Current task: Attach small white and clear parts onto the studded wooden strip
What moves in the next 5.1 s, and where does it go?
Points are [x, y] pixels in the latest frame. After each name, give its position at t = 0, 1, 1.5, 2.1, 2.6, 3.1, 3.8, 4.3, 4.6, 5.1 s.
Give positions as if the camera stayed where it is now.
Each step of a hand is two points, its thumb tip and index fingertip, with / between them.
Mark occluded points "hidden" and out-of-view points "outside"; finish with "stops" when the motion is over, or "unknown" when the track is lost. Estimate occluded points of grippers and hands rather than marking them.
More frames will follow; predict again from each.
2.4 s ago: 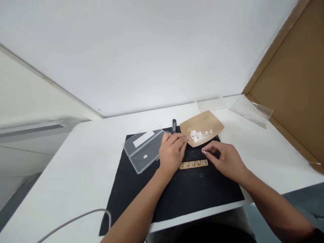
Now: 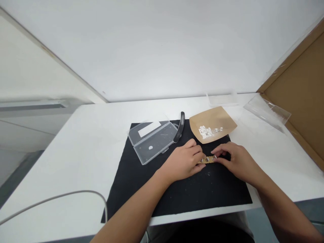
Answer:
clear plastic strip of nail tips: hidden hidden hidden hidden hidden [253, 131] [245, 139] [228, 159] [226, 147] [236, 132]
left hand: [204, 164]/[204, 159] [204, 164]/[202, 160] [209, 167]/[205, 159] [195, 146]/[198, 146] [189, 140]/[194, 139] [193, 144]/[197, 143] [199, 151]/[205, 149] [221, 174]/[224, 163] [215, 163]/[219, 160] [201, 148]/[205, 148]
right hand: [217, 158]/[211, 153] [216, 160]/[213, 157] [274, 123]/[280, 128] [278, 108]/[276, 107] [249, 135]/[256, 135] [255, 133]/[253, 135] [243, 135]/[242, 136] [223, 161]/[223, 161] [220, 158]/[220, 157] [240, 132]/[238, 128]

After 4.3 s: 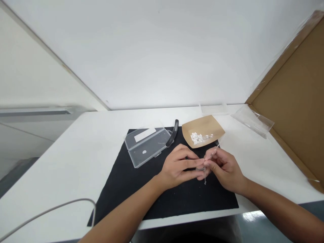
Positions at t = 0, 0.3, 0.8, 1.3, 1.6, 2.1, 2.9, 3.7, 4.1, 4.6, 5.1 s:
black curved nail file: [174, 134] [174, 134] [174, 134] [174, 134] [174, 134] [174, 134] [174, 132] [197, 141] [192, 141] [192, 140] [193, 138]
clear plastic strip of nail tips: [210, 160] [209, 150] [221, 137] hidden hidden hidden hidden hidden hidden hidden hidden
clear nail tip: hidden hidden [191, 146] [192, 148] [199, 155] [197, 158] [201, 150] [201, 139] [198, 136] [200, 135] [199, 134]
left hand: [203, 174]/[205, 163] [199, 164]/[202, 161] [188, 151]/[190, 150] [190, 151]/[192, 151] [195, 160]/[197, 157] [194, 158]/[194, 159] [172, 137]/[171, 137] [189, 150]/[187, 149] [188, 150]/[185, 150] [187, 148]/[186, 149] [186, 148]/[185, 148]
right hand: [204, 161]/[206, 162] [203, 159]/[204, 159] [223, 137]/[223, 133] [237, 128]/[239, 122] [201, 161]/[200, 152] [199, 162]/[200, 162] [205, 152]/[207, 149] [202, 136]/[206, 140] [201, 136]/[199, 139] [203, 135]/[204, 139] [201, 135]/[203, 139]

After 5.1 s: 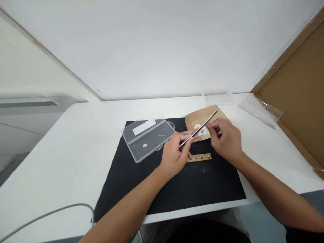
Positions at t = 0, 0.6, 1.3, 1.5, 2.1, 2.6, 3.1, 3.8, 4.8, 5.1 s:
black curved nail file: [199, 130] [199, 128] [199, 126] [199, 128] [200, 126] stops
clear nail tip: [206, 125] [203, 127] [204, 122] [201, 129] [203, 124] [201, 127] [200, 127] [198, 128] stops
right hand: [208, 127]/[209, 131] [205, 126]/[207, 131] [206, 124]/[208, 130] [204, 126]/[207, 132] [207, 123]/[209, 129] [203, 125]/[206, 131] [203, 124]/[206, 130] [200, 128]/[204, 133] stops

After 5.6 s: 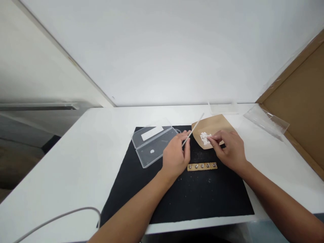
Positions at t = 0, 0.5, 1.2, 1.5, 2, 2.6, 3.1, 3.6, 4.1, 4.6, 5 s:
black curved nail file: [193, 130] [180, 130] stops
clear nail tip: [208, 138] [206, 146] [205, 153] [207, 154] [205, 154] [195, 164] [189, 164] stops
left hand: [188, 140]/[190, 136] [181, 141]/[185, 142] [204, 152]/[204, 153] [206, 155]/[206, 154] [206, 158]/[204, 159] [184, 141]/[187, 148] [179, 142]/[179, 141] stops
right hand: [209, 137]/[214, 142] [209, 145]/[216, 151] [210, 157]/[211, 163] [210, 157]/[213, 165] [204, 157]/[204, 151] [192, 168]/[197, 160] [184, 170]/[194, 162] [185, 171]/[195, 163] [184, 174]/[194, 164] [190, 173]/[191, 169] [189, 170]/[192, 170]

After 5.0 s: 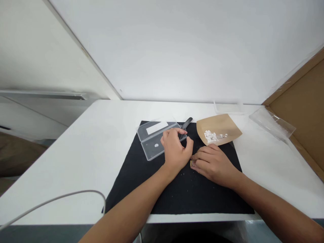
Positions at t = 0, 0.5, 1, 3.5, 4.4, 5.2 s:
right hand: [193, 166]/[196, 166] [193, 163]/[197, 167] [196, 168]/[197, 165] [272, 126]/[272, 121] [267, 128]/[275, 120] [270, 128]/[275, 122]

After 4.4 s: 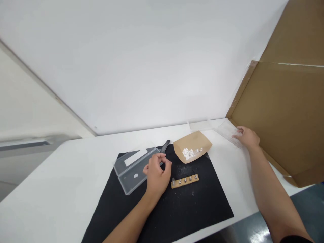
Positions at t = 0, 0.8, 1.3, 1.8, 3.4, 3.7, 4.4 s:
clear plastic strip of nail tips: [233, 133] [233, 134] [235, 124] [235, 135] hidden hidden hidden
clear nail tip: hidden hidden hidden hidden [260, 202] [258, 203] [183, 162]
left hand: [167, 161]/[165, 157] [167, 161]/[165, 156] [167, 161]/[166, 157] [167, 161]/[166, 157] [167, 160]/[165, 156] [168, 161]/[166, 156] [182, 170]/[185, 167]
right hand: [233, 136]/[237, 128] [234, 135]/[237, 130] [241, 128]/[240, 127] [238, 130]/[238, 130] [272, 221]/[261, 206] [271, 214]/[261, 205] [187, 161]/[187, 163]

